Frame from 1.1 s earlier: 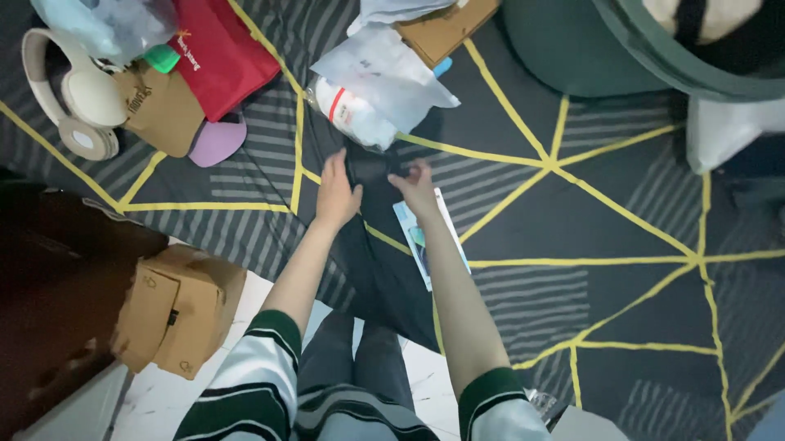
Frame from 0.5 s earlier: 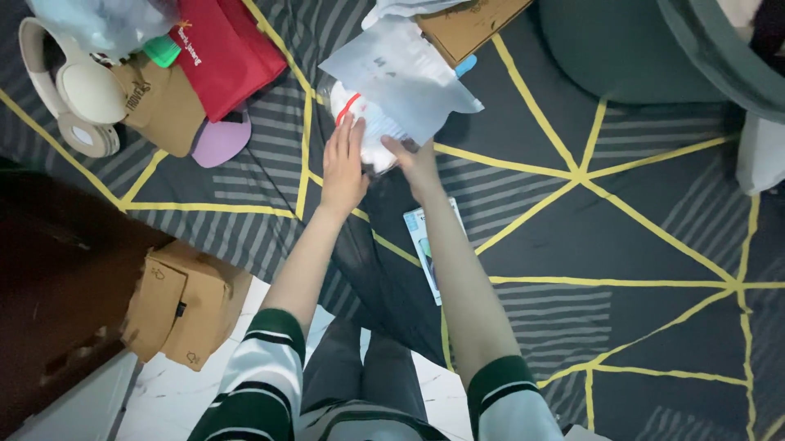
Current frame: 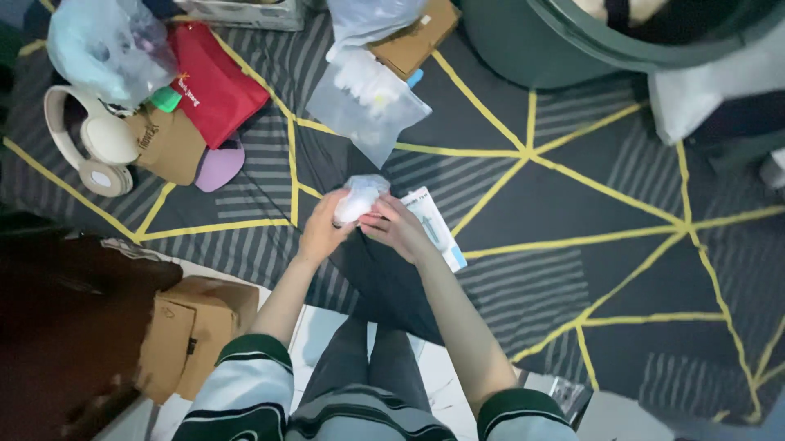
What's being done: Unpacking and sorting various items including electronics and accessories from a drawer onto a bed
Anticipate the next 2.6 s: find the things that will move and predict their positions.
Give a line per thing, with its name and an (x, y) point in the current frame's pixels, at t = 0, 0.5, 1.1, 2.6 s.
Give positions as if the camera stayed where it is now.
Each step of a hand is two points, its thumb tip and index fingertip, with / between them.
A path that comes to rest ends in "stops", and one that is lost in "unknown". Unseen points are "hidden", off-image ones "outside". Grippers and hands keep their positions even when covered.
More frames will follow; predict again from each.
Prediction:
white Selection cotton pack with red stripe: (361, 201) (396, 312) outside outside
left hand: (354, 223)/(347, 192) (378, 291)/(381, 272) outside/(459, 435) outside
right hand: (381, 203)/(376, 197) (436, 326)/(435, 301) outside outside

